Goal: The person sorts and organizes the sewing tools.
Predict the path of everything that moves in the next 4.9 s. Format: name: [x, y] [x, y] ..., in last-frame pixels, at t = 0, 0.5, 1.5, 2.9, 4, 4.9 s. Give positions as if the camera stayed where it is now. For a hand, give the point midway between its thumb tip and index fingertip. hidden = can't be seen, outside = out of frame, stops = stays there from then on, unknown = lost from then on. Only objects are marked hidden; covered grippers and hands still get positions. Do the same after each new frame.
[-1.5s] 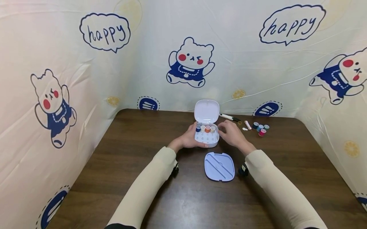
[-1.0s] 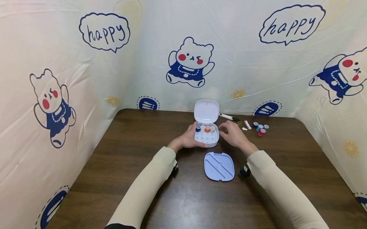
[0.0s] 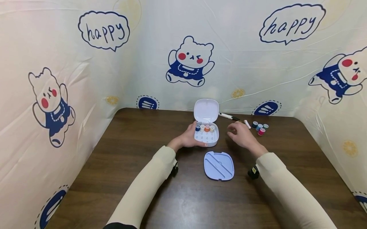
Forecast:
pink thread spool: [261, 132] [261, 132] [261, 132] [256, 133] [236, 131] [224, 131]
right hand: [223, 131] [231, 132] [259, 130] [253, 130] [233, 128] [219, 128]

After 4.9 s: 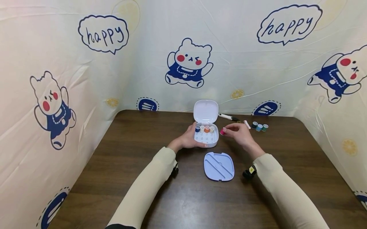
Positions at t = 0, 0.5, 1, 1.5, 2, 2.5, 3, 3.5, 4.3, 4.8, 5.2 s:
pink thread spool: [223, 132] [218, 130] [214, 130] [210, 131] [208, 130] [204, 131] [199, 133] stops
right hand: [219, 129] [213, 128] [209, 128] [205, 128] [203, 128] [199, 129] [195, 132] [193, 132] [193, 132] [195, 132] [200, 133]

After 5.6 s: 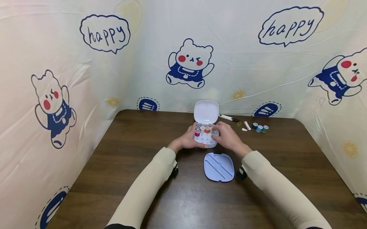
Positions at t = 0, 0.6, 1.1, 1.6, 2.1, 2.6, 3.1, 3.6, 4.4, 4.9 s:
right hand: [206, 134] [212, 134] [217, 135] [228, 135] [235, 135] [245, 133] [254, 130] stops

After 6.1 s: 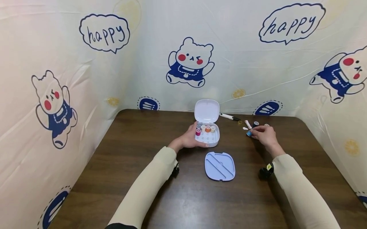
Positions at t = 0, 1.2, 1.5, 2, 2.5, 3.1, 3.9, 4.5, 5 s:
light blue thread spool: [249, 134] [238, 130] [234, 130] [227, 131] [222, 131] [218, 130] [211, 131] [206, 132] [204, 133]
right hand: [247, 130] [235, 127] [231, 127] [223, 128] [218, 128] [215, 127] [206, 128] [201, 130] [199, 131]

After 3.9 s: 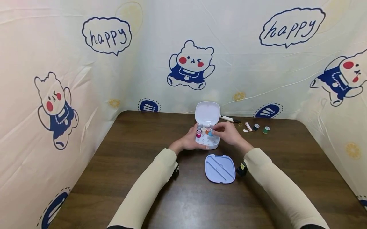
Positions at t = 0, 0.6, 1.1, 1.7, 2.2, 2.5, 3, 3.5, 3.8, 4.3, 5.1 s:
light blue thread spool: [211, 134] [206, 135] stops
right hand: [207, 130] [201, 132] [200, 133] [200, 133] [200, 134] [202, 134] [208, 134] [214, 135] [218, 136] [230, 136] [245, 134]

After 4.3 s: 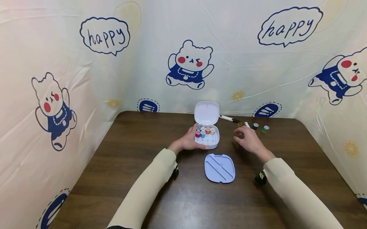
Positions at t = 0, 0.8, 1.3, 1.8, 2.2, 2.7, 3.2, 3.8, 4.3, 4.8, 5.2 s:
dark navy thread spool: [255, 127] [255, 127] [255, 127] [256, 127] [254, 128] [253, 132] [248, 135] [242, 137] [233, 136] [225, 133] [219, 132]
right hand: [230, 135] [245, 134] [252, 127] [250, 125] [249, 128] [247, 131] [244, 134] [239, 134] [230, 133] [222, 130] [215, 129]

